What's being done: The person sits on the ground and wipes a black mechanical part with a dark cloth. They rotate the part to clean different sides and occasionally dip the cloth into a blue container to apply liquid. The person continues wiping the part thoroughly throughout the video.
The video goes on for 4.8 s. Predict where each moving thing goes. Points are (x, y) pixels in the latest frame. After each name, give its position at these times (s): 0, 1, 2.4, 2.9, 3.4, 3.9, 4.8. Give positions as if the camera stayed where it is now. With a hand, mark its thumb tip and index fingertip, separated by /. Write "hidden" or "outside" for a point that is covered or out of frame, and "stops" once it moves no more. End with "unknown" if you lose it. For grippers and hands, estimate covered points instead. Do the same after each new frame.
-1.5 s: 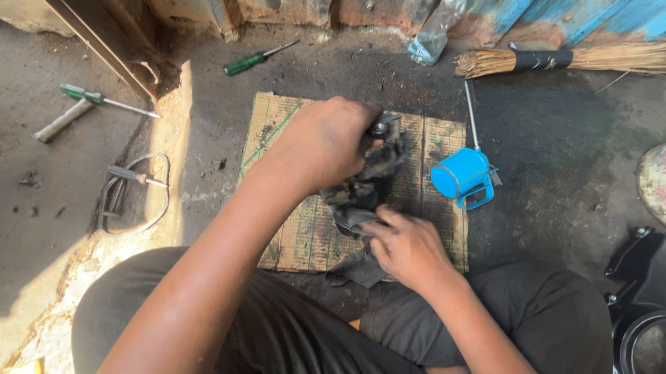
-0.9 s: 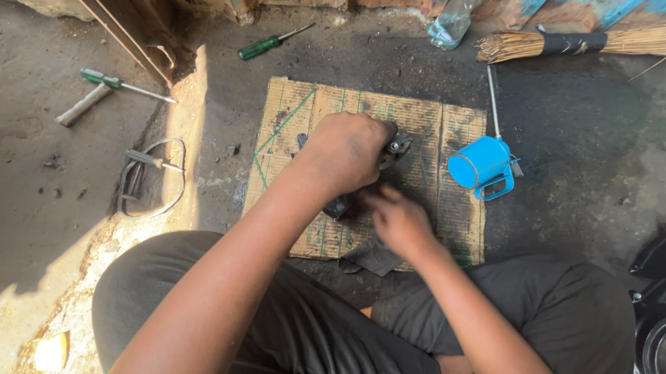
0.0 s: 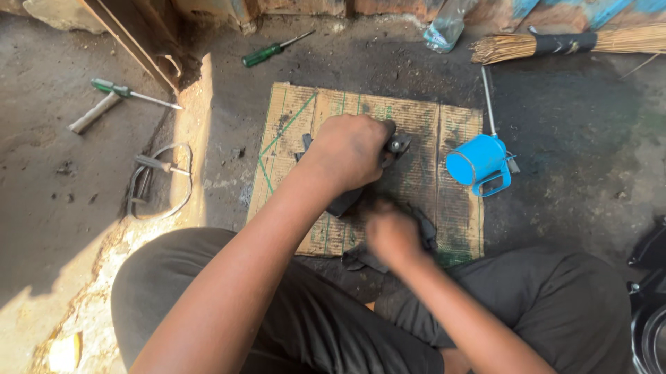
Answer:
black plastic engine cover: (359, 177) (358, 176) (354, 179) (354, 178) (351, 117) (335, 122) (412, 95)
dark grey cloth: (380, 241) (383, 238) (366, 251) (367, 250) (399, 225) (403, 221) (385, 231)
left hand: (373, 160)/(373, 147) (369, 163)/(379, 143) (373, 160)/(377, 142) (370, 161)/(374, 145) (346, 90)/(335, 81) (281, 80)/(282, 89) (341, 80)/(344, 75)
right hand: (372, 226)/(373, 227) (366, 217)/(348, 199) (340, 224)/(334, 194) (357, 209)/(350, 185) (406, 183)/(413, 152) (432, 171)/(444, 148) (393, 182)/(391, 153)

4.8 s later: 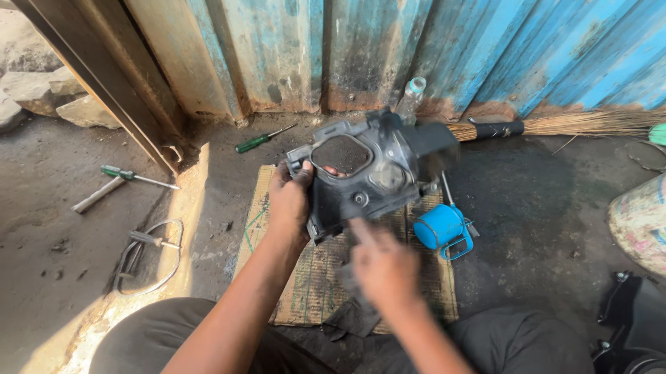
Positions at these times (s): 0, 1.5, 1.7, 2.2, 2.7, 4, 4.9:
black plastic engine cover: (369, 171) (378, 162) (390, 164) (406, 180) (404, 174) (390, 189) (375, 177)
dark grey cloth: (356, 296) (387, 274) (344, 295) (347, 315) (352, 301) (353, 293) (391, 265)
left hand: (309, 161)/(312, 157) (310, 155)/(311, 148) (320, 155)/(319, 148) (332, 163)/(333, 151) (336, 162)/(334, 149) (327, 171)/(324, 155) (315, 163)/(312, 149)
right hand: (362, 247)/(358, 221) (413, 229)/(415, 213) (347, 257)/(349, 230) (346, 280)/(352, 232) (358, 283)/(359, 240) (350, 273)/(349, 236) (361, 269)/(358, 238)

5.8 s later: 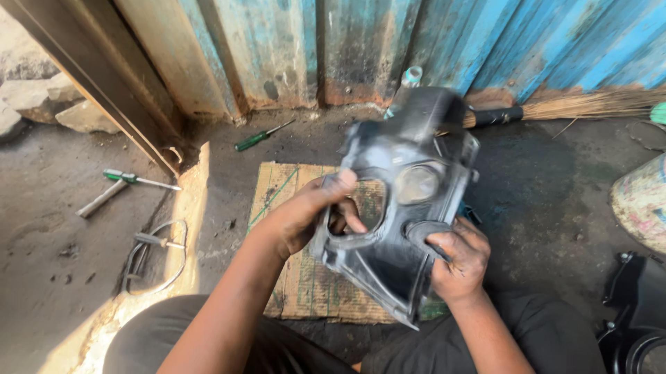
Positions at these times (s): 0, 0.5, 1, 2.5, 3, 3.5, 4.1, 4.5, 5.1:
black plastic engine cover: (401, 203) (370, 186) (372, 190) (374, 165) (372, 146) (370, 144) (366, 139) (374, 144) (384, 153)
dark grey cloth: (429, 237) (394, 218) (384, 215) (415, 253) (375, 233) (371, 266) (386, 211) (370, 271) (374, 271)
left hand: (346, 172)/(362, 201) (332, 164)/(341, 182) (346, 173)/(343, 199) (349, 169)/(353, 191) (344, 162)/(350, 186) (346, 156)/(348, 179) (332, 149)/(340, 180) (329, 149)/(342, 187) (333, 154)/(345, 192)
right hand: (436, 236)/(429, 234) (410, 245)/(393, 220) (405, 245)/(383, 215) (377, 262)/(362, 241) (392, 244)/(380, 216) (387, 244)/(374, 216) (393, 236)/(382, 205) (385, 254)/(363, 230) (394, 242)/(378, 215)

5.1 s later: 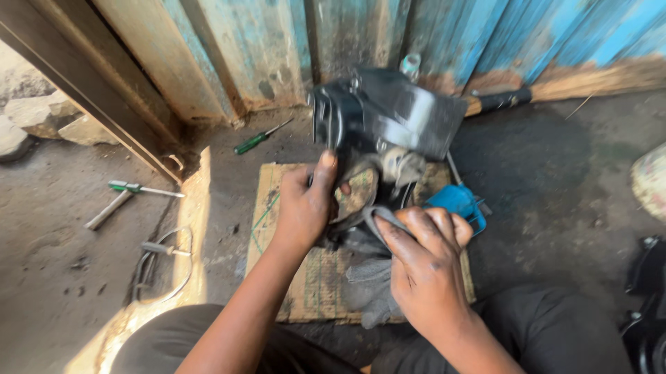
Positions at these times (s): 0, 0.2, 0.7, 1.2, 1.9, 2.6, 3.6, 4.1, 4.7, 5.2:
black plastic engine cover: (380, 151) (393, 155) (411, 159) (405, 154) (403, 160) (398, 153) (381, 152) (380, 180) (378, 187) (326, 201)
dark grey cloth: (373, 275) (376, 270) (379, 270) (370, 268) (373, 268) (381, 270) (385, 263) (410, 270) (394, 277) (413, 256)
left hand: (327, 154)/(342, 192) (330, 159)/(354, 201) (359, 173)/(351, 202) (358, 172)/(352, 193) (365, 186)/(356, 204) (346, 181)/(346, 207) (327, 159)/(333, 204) (319, 157)/(331, 202) (320, 159)/(328, 203) (297, 162)/(299, 191)
right hand: (393, 243)/(375, 217) (401, 228)/(393, 186) (406, 223)/(395, 191) (392, 232)/(381, 203) (401, 232)/(390, 196) (389, 226)/(383, 204) (411, 230)/(406, 205) (427, 213)/(418, 193) (408, 234)/(396, 217) (468, 192)/(464, 184)

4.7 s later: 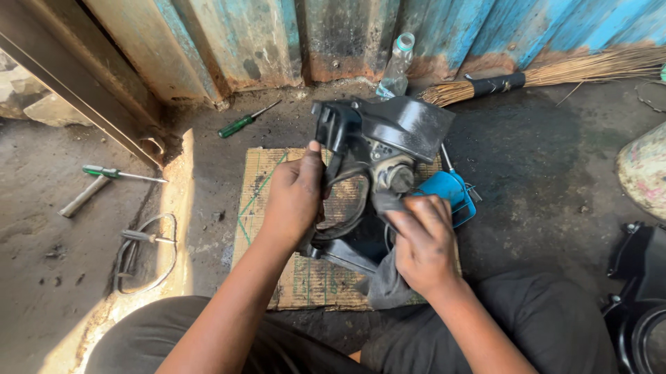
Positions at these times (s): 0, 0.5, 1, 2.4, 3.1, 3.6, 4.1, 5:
black plastic engine cover: (373, 175) (317, 187) (300, 187) (269, 182) stops
dark grey cloth: (389, 270) (409, 249) (482, 252) (418, 268) (461, 232) (455, 217) stops
blue oil can with long spout: (445, 195) (445, 195) (445, 195) (396, 230) (404, 226) (401, 223) stops
left hand: (312, 144)/(321, 192) (286, 146)/(288, 177) (268, 148)/(255, 159) (375, 221)/(387, 228) (402, 222)/(373, 230) (393, 220)/(375, 233) (391, 220)/(372, 228) (392, 229)/(380, 224)
right hand: (403, 225)/(392, 207) (470, 183)/(464, 173) (501, 196)/(506, 207) (382, 249)/(386, 239) (484, 156)/(469, 162) (496, 157)/(477, 153) (487, 155)/(475, 159) (491, 156)/(480, 156)

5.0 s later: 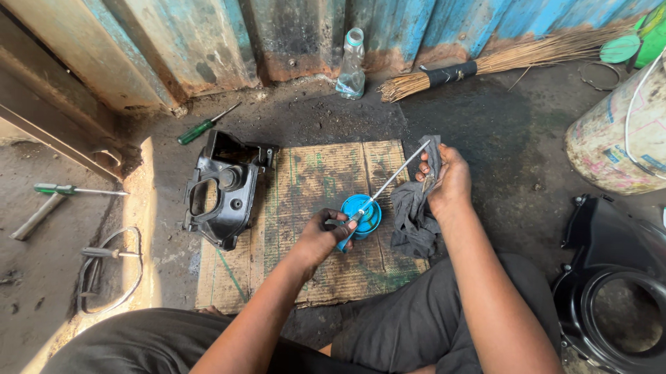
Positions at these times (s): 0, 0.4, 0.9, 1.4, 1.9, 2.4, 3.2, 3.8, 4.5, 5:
black plastic engine cover: (229, 189) (229, 189) (229, 189) (229, 189) (229, 189) (229, 192) (238, 232) (239, 241) (251, 231) (258, 234)
dark grey cloth: (415, 208) (415, 208) (414, 210) (418, 209) (428, 206) (434, 200) (328, 273) (311, 240) (323, 231) (317, 230)
left hand: (355, 224)/(345, 220) (353, 228)/(335, 223) (353, 226)/(334, 223) (353, 227)/(335, 225) (276, 183)/(268, 184) (202, 200)/(191, 200) (186, 204)/(192, 233) (189, 204)/(199, 240) (198, 204)/(209, 239) (203, 204)/(215, 239)
right hand: (443, 145)/(433, 146) (441, 145)/(431, 146) (437, 147)/(426, 148) (450, 143)/(439, 147) (486, 143)/(474, 145) (500, 144)/(482, 138) (322, 233)/(315, 210) (310, 224)/(293, 202) (333, 224)/(311, 210) (334, 227)/(307, 210)

